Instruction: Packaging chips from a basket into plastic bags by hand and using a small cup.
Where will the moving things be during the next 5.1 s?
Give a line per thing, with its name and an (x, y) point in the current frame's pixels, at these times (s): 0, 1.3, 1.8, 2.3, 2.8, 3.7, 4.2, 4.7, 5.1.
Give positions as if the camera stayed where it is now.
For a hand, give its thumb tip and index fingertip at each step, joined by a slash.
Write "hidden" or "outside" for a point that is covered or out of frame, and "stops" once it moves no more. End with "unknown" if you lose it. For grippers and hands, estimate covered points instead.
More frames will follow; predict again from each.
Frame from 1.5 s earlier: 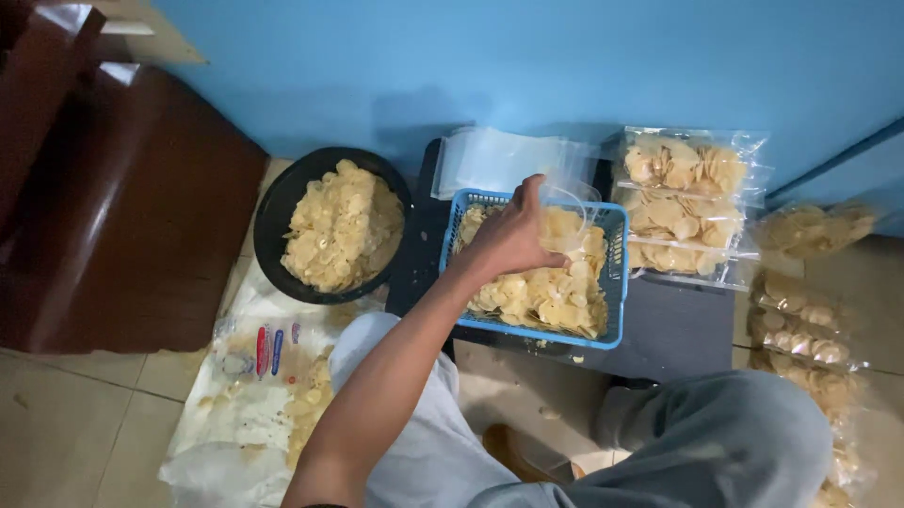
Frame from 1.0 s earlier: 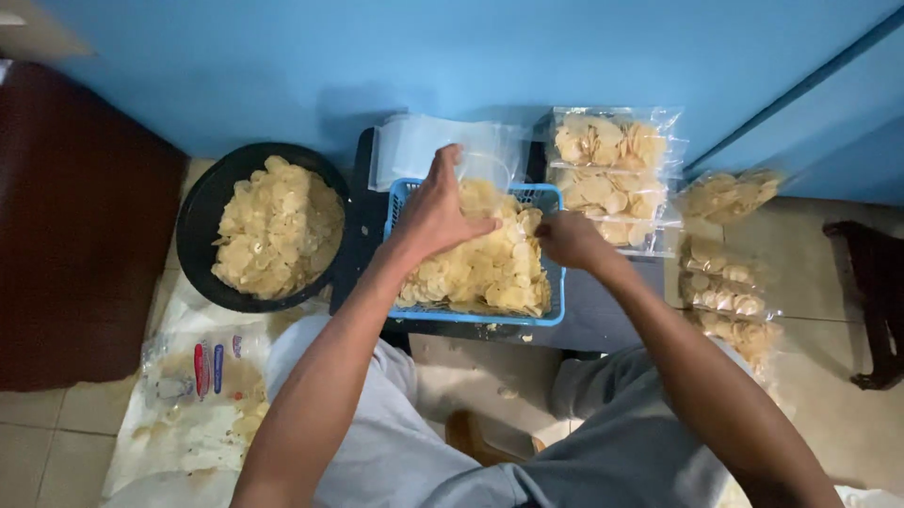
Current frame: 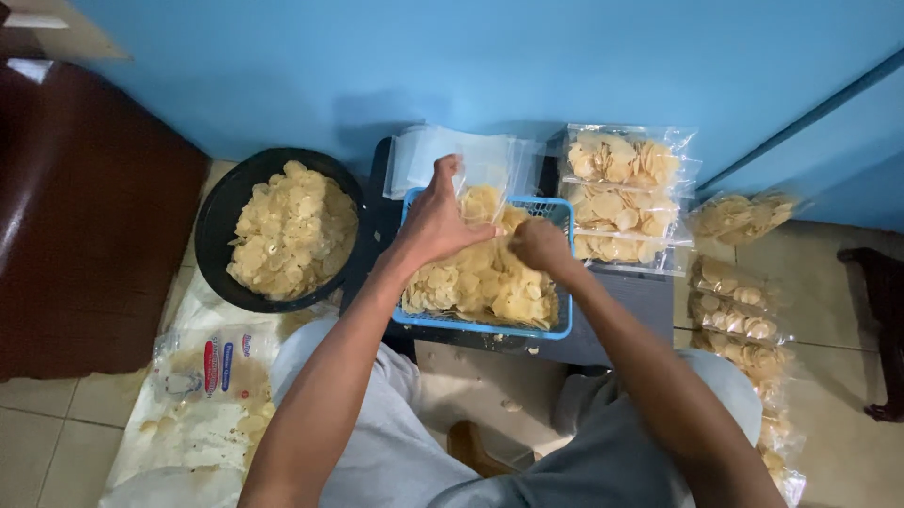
clear plastic bag of chips: (482, 200) (501, 219) stops
left hand: (491, 224)/(458, 161) (506, 247)/(484, 180) stops
right hand: (515, 251)/(522, 249) (527, 187)/(543, 157) (530, 201)/(532, 162) (529, 190)/(531, 168) (558, 180)/(557, 185) (531, 238)/(537, 231) (556, 169)/(564, 156) (532, 182)/(543, 172) (532, 187)/(532, 179)

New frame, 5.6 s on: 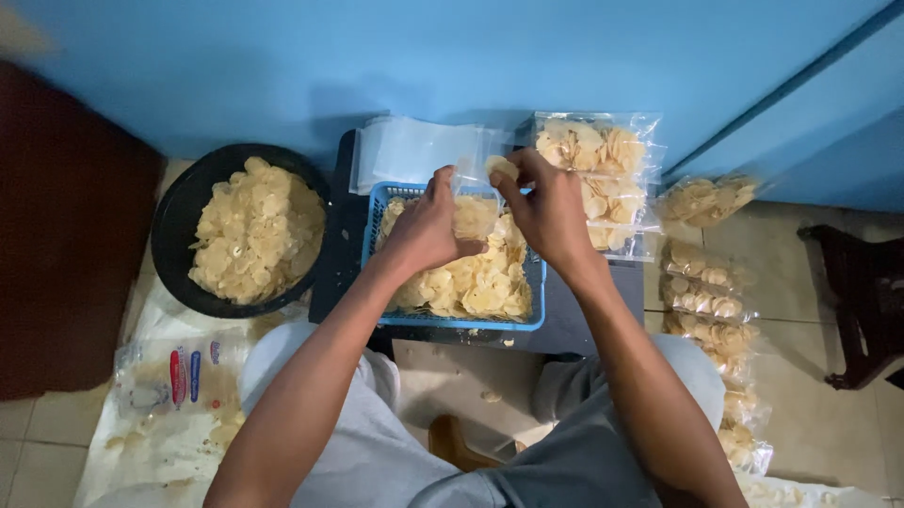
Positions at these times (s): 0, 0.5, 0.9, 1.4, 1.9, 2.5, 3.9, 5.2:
small bunch of yellow chips: hidden hidden hidden hidden hidden (515, 173) (464, 201) hidden
right hand: (494, 178)/(502, 168) (508, 189)/(491, 174) (498, 182)/(483, 169) (518, 228)/(519, 229) (513, 250)/(521, 228) (494, 174)/(498, 166) (491, 257)/(497, 232) (488, 199)/(491, 193)

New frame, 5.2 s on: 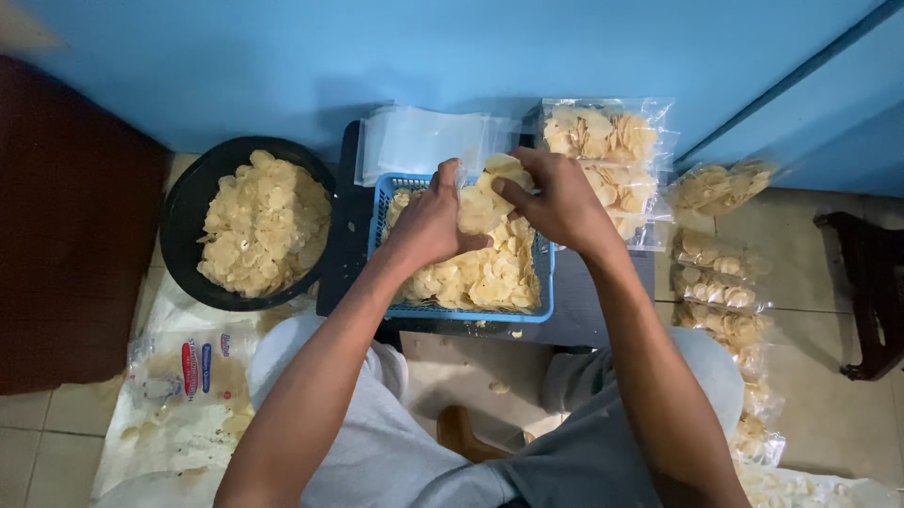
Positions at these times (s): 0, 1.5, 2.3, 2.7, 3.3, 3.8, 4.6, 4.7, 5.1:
small bunch of yellow chips: (506, 176) (487, 177) hidden hidden hidden hidden hidden hidden hidden
small bunch of yellow chips: hidden hidden hidden hidden (533, 192) (502, 165) (493, 179) hidden hidden
right hand: (501, 189)/(503, 182) (488, 186)/(493, 178) (525, 158)/(528, 168) (516, 252)/(525, 251) (538, 192)/(541, 181) (509, 154)/(516, 147) (514, 174)/(502, 178) (518, 176)/(505, 177) (531, 224)/(537, 230)

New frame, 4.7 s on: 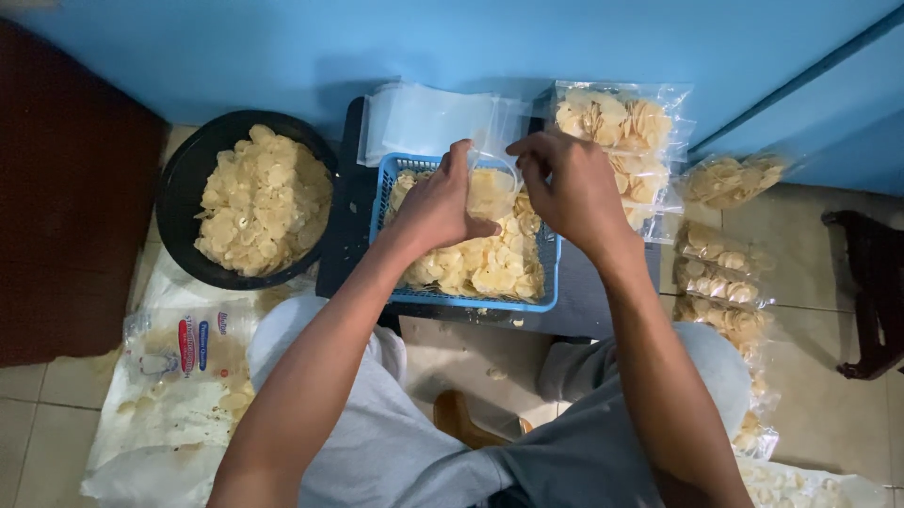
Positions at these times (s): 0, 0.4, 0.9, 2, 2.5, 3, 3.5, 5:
small bunch of yellow chips: hidden hidden hidden (527, 143) (487, 175) hidden hidden hidden
left hand: (489, 227)/(467, 148) (482, 214)/(457, 140) (482, 216)/(457, 144) (483, 222)/(463, 144) (486, 225)/(462, 144) (469, 214)/(458, 131) (482, 216)/(454, 159) (473, 208)/(480, 140)
right hand: (531, 159)/(516, 160) (538, 211)/(543, 217) (532, 234)/(533, 232) (515, 156)/(530, 158) (500, 158)/(495, 165) (499, 213)/(494, 203) (508, 201)/(505, 201) (522, 234)/(523, 172)

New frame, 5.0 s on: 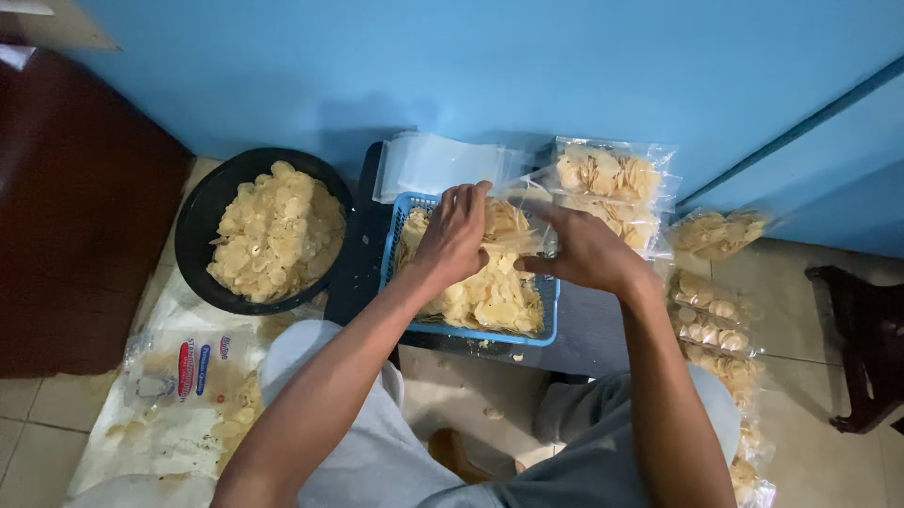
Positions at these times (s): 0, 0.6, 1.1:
right hand: (525, 267)/(526, 213) (526, 256)/(522, 224) (532, 244)/(535, 195)

